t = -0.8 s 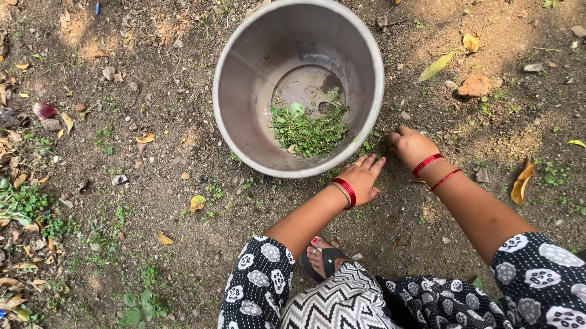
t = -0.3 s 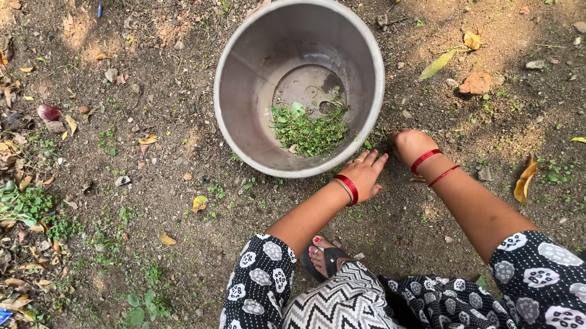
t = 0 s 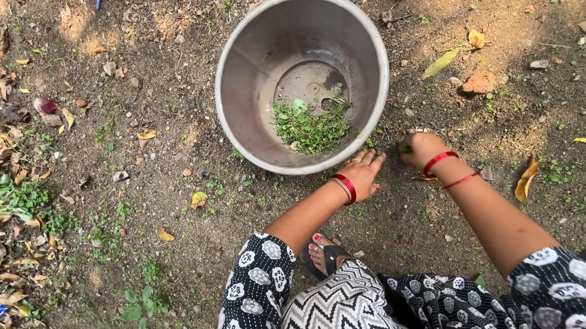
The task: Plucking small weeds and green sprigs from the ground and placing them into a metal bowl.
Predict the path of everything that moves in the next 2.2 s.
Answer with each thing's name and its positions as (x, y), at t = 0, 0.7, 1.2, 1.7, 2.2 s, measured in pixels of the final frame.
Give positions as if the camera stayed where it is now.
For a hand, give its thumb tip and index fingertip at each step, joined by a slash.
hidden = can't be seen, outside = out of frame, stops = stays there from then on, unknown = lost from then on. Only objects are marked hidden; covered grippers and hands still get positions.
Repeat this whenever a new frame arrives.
right hand: (402, 157)/(402, 149) (382, 155)/(378, 149) (386, 142)/(386, 134) (381, 142)/(378, 136) (382, 144)/(377, 136)

